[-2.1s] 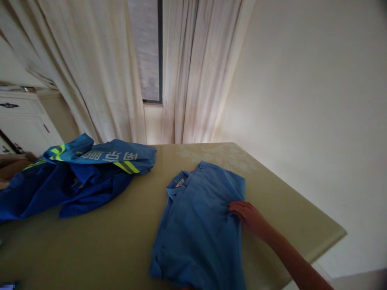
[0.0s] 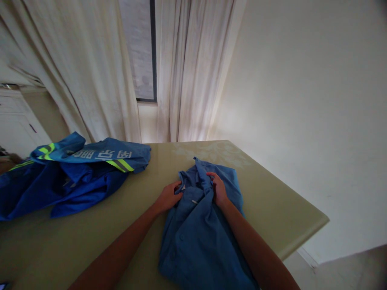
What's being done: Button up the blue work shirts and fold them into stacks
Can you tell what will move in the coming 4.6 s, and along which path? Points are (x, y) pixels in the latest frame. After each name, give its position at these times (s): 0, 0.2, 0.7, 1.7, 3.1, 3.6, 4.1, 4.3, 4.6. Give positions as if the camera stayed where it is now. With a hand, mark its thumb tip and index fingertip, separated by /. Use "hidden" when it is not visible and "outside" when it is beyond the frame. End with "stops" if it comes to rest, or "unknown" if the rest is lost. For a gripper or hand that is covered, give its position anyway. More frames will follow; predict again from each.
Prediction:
folded light blue work shirt: (204, 224) (204, 224) (203, 223) (208, 220) (232, 216) (235, 217) (238, 178) (237, 160) (239, 162)
left hand: (183, 193)/(185, 186) (190, 197)/(186, 183) (185, 190)/(188, 182) unknown
right hand: (209, 178)/(203, 176) (202, 180)/(198, 182) (203, 186)/(204, 187) (192, 180)/(187, 176) (232, 216)/(224, 208) (210, 254)/(205, 225) (229, 187)/(223, 177) (234, 166)/(229, 162) (238, 172)/(236, 167)

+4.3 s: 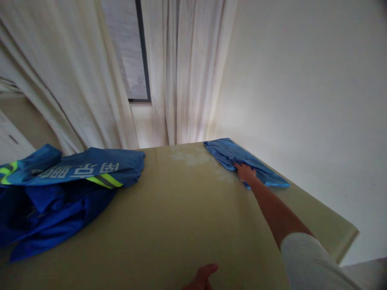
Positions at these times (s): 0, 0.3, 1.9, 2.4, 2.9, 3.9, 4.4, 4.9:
folded light blue work shirt: (242, 162) (244, 165) hidden (248, 167) stops
blue short-sleeved shirt with reflective stripes: (71, 169) (71, 169) hidden (184, 222) (192, 215) (152, 259) (158, 269) (194, 251)
right hand: (239, 170)/(233, 165) (245, 178)/(241, 172) unknown

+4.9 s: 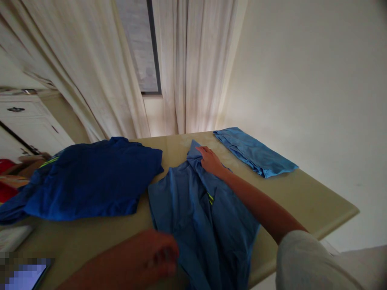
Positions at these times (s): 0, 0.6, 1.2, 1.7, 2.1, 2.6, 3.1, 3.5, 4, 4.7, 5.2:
blue short-sleeved shirt with reflective stripes: (203, 217) (211, 217) (211, 214) (209, 210) (206, 205) (199, 208) (197, 211) (195, 207) stops
dark royal blue work garment: (88, 179) (88, 179) (85, 174) (92, 170) stops
left hand: (171, 232)/(174, 233) (164, 233)/(167, 222) (144, 174)/(145, 163) (162, 166)/(162, 156) (170, 152)/(167, 158) (182, 206)/(186, 188) (184, 188)/(185, 188) (188, 173)/(198, 168) (195, 170)/(196, 169) (193, 169)/(197, 170) (189, 166)/(194, 164)
right hand: (203, 159)/(197, 149) (219, 187)/(212, 176) (216, 180)/(215, 167) (220, 170)/(219, 163) (230, 159)/(229, 160) (213, 173)/(212, 170) (235, 158)/(234, 153) (196, 172)/(197, 170) (198, 169)/(197, 169) (199, 172)/(199, 174) (206, 164)/(205, 161)

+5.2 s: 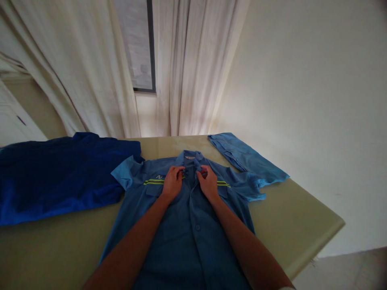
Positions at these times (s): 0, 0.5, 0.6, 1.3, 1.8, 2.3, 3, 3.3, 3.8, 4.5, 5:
blue short-sleeved shirt with reflective stripes: (186, 220) (187, 216) (187, 216) (188, 216) (187, 218) (187, 218) (188, 221) (186, 224) (188, 231) (180, 238) (183, 240)
left hand: (181, 172)/(186, 170) (181, 169)/(186, 169) (184, 174)/(189, 173) (189, 184)/(185, 190) (188, 191)/(187, 192) (187, 188)/(188, 190) (186, 188)/(192, 188) (188, 201)/(197, 205) (194, 207)/(197, 211) (195, 208)/(198, 210) (200, 211)/(202, 210)
right hand: (200, 170)/(199, 167) (194, 187)/(192, 189) (194, 186)/(192, 188) (191, 187)/(191, 186) (194, 190)/(192, 191) (194, 189)/(192, 188) (204, 187)/(202, 183) (199, 215)/(201, 215) (200, 215)/(199, 214) (202, 212)/(202, 208) (205, 211)/(205, 214)

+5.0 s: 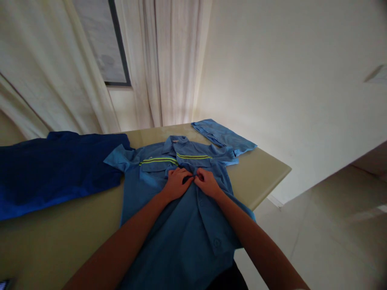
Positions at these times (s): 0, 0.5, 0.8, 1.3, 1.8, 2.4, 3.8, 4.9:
blue short-sleeved shirt with reflective stripes: (181, 201) (184, 194) (184, 195) (183, 198) stops
left hand: (192, 178)/(193, 178) (189, 179)/(193, 181) (188, 178)/(191, 172) (202, 198)/(201, 199) (202, 190)/(199, 194) (199, 193)/(199, 197) (196, 193)/(198, 195) (194, 191)/(199, 189)
right hand: (196, 178)/(196, 180) (194, 181)/(194, 182) (197, 177)/(197, 180) (197, 186)/(205, 186) (202, 199)/(202, 202) (205, 191)/(205, 194) (203, 194)/(203, 195) (206, 189)/(206, 190)

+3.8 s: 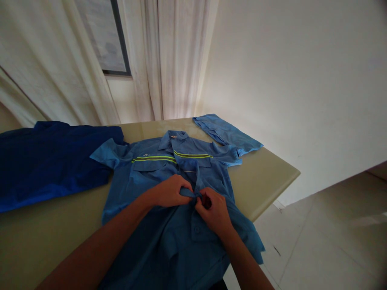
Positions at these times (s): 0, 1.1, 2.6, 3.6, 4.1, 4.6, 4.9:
blue short-sleeved shirt with reflective stripes: (177, 202) (176, 204) (172, 208) stops
left hand: (191, 199)/(193, 201) (189, 196)/(196, 194) (206, 221)/(208, 215) (207, 219)/(209, 215) (207, 220)/(204, 219) (206, 215)/(206, 213) (208, 219)/(205, 220)
right hand: (199, 199)/(199, 201) (203, 194)/(204, 195) (212, 221)/(214, 229) (214, 221)/(216, 228) (212, 219)/(214, 227) (212, 220)/(211, 221) (212, 221)/(214, 229)

